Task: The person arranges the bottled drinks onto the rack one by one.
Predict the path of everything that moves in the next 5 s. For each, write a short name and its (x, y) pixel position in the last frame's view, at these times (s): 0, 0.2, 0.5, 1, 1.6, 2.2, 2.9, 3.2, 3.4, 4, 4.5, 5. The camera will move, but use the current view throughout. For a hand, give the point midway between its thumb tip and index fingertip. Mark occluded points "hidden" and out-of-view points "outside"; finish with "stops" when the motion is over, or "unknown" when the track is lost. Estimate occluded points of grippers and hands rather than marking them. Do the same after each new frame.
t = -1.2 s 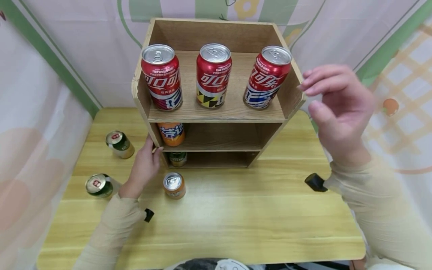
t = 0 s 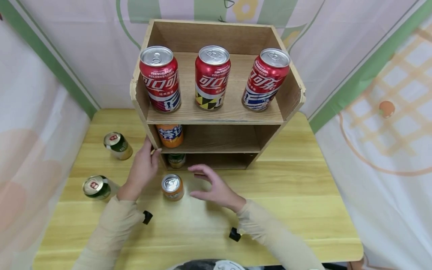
orange soda can: (173, 187) (173, 187) (173, 187) (173, 187) (173, 186) (177, 190) (195, 177) (203, 164) (206, 157) (214, 142) (211, 138) (209, 135)
right hand: (199, 181) (191, 184) (183, 185) (176, 184) (177, 184) (180, 185) (198, 168) (206, 154) (211, 146) (225, 127) (222, 121) (224, 117)

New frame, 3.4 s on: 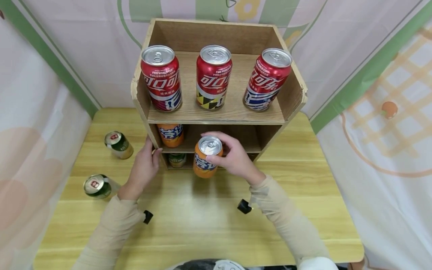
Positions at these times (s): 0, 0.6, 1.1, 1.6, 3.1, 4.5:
orange soda can: (207, 157) (215, 142) (212, 138) (210, 135) stops
right hand: (212, 146) (226, 127) (223, 120) (225, 117) (225, 116) (282, 157)

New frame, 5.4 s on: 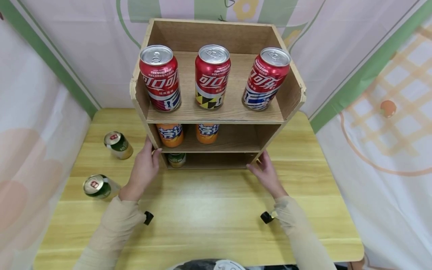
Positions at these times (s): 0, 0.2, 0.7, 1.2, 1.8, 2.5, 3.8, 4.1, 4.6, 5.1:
left hand: (166, 140) (166, 139) (166, 140) (166, 141) (156, 145) (87, 163) (106, 182) (108, 182) (110, 183) (111, 184)
right hand: (262, 154) (257, 156) (255, 156) (254, 159) stops

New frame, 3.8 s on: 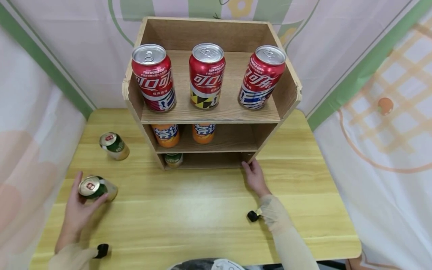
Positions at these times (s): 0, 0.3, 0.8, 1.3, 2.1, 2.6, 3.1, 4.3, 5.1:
green and gold can: (98, 189) (97, 189) (98, 189) (100, 191) (109, 187) (123, 184) (145, 181) (187, 175) (199, 167)
left hand: (102, 184) (104, 184) (106, 184) (108, 185) (117, 181) (133, 179) (157, 176) (199, 172) (209, 165)

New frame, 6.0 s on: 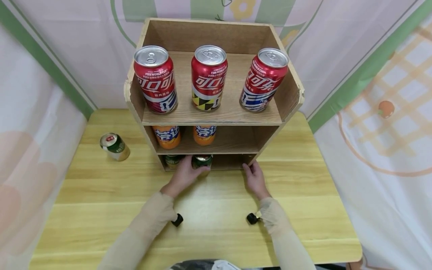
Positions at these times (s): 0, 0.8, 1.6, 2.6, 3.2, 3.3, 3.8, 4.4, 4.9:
left hand: (215, 159) (215, 152) (216, 152) (215, 154) (210, 161) (208, 163) (191, 178) (139, 170) (116, 149)

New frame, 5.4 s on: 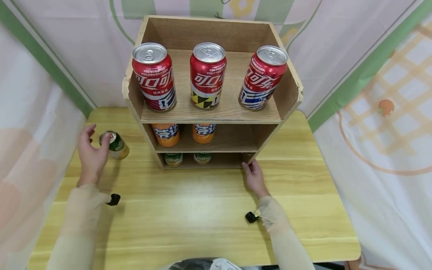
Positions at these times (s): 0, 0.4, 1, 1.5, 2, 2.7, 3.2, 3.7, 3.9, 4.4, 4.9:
green and gold can: (115, 146) (115, 146) (114, 145) (113, 144) (113, 144) (114, 145) (113, 148) (110, 154) (111, 160) (117, 173) (131, 178)
left hand: (110, 129) (117, 127) (122, 135) (121, 138) (122, 139) (122, 140) (121, 142) (118, 150) (118, 155) (126, 169) (142, 175)

